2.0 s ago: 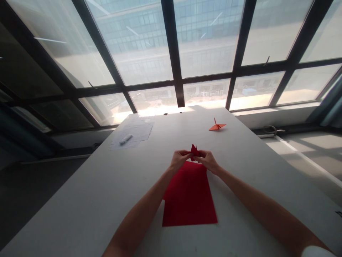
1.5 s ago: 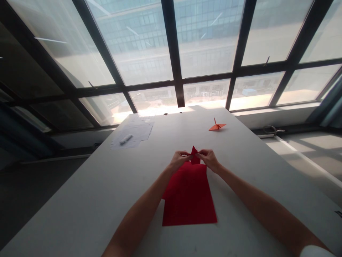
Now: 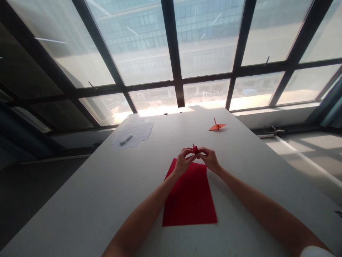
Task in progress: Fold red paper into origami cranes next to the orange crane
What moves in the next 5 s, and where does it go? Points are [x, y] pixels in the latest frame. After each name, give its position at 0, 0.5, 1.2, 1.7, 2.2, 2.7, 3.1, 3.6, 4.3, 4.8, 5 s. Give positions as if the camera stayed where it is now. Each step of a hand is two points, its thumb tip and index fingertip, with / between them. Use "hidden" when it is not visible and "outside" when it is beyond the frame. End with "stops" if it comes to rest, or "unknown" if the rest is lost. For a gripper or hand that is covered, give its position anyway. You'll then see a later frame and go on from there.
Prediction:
left hand: [197, 155]/[195, 153] [193, 154]/[188, 148] [194, 153]/[196, 153] [192, 152]/[193, 150] [195, 154]/[194, 149] [193, 153]/[191, 148] [193, 155]/[192, 147] [195, 157]/[195, 153] [192, 157]/[196, 148] [195, 155]/[196, 158] [196, 157]/[199, 154]
right hand: [197, 154]/[196, 152] [200, 149]/[200, 147] [197, 153]/[195, 153] [200, 153]/[195, 153] [197, 152]/[197, 152] [197, 152]/[197, 153] [196, 153]/[197, 153] [197, 154]/[197, 154] [198, 152]/[201, 148] [199, 151]/[204, 150] [200, 150]/[205, 150]

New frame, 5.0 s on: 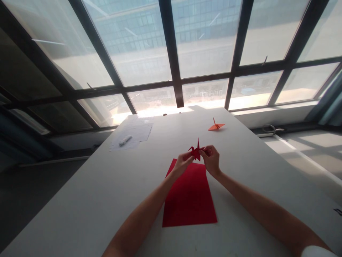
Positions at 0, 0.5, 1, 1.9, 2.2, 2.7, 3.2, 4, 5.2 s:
left hand: [196, 157]/[198, 154] [194, 156]/[195, 155] [193, 155]/[194, 153] [191, 156]/[194, 156] [192, 154]/[193, 153] [192, 154]/[193, 154] [192, 155]/[193, 155] [190, 153]/[192, 150] [191, 155]/[195, 152]
right hand: [200, 150]/[205, 150] [196, 153]/[196, 151] [196, 153]/[198, 154] [197, 155]/[194, 157] [198, 152]/[196, 156] stops

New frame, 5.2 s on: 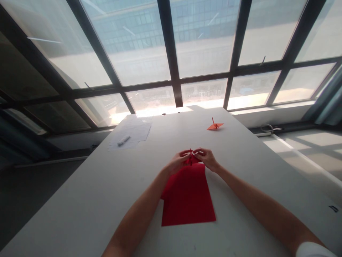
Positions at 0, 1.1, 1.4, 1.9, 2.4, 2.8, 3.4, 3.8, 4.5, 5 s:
red origami crane: [191, 158] [191, 161] [197, 143] [199, 128] stops
red paper sheet: [188, 202] [188, 202] [188, 202] [188, 202] [188, 202] [188, 202] [188, 202] [188, 202] [198, 178] [195, 177]
red paper sheet: [184, 176] [184, 176] [184, 176] [184, 176] [184, 176] [184, 176] [184, 176] [186, 178] [173, 176] [161, 183]
left hand: [190, 155]/[194, 152] [185, 149]/[188, 152] [171, 145]/[175, 144] [165, 145]/[170, 142] [164, 145]/[170, 142] [163, 145]/[169, 142] [184, 172]/[184, 166] [178, 194]/[181, 179] [172, 190]/[171, 170] [173, 184]/[174, 166]
right hand: [195, 155]/[194, 153] [194, 158]/[190, 156] [198, 140]/[199, 140] [200, 125]/[201, 127] [199, 127]/[201, 125] [207, 122]/[206, 121] unknown

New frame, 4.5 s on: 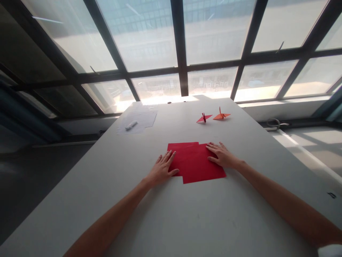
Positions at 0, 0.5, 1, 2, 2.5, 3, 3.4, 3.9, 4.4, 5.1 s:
red paper sheet: [201, 163] [198, 162] [201, 161] [199, 158] [199, 157] [195, 163] [195, 155] [199, 163] stops
red paper sheet: [179, 158] [168, 163] [166, 163] [172, 161] stops
left hand: [178, 171]/[176, 154] [179, 165]/[180, 149] [191, 168]/[191, 149] [191, 164]/[189, 146] [189, 156]/[190, 152] [202, 153]/[203, 151] [197, 142]/[197, 142] [194, 142]/[195, 141] [195, 143]/[197, 143] [196, 145]/[197, 143]
right hand: [208, 158]/[204, 146] [207, 158]/[203, 147] [209, 164]/[205, 146] [209, 159]/[205, 146] [211, 151]/[210, 144] [200, 144]/[196, 134] [201, 140]/[198, 142] [200, 143]/[199, 147] [202, 142]/[202, 148] [202, 142]/[203, 148]

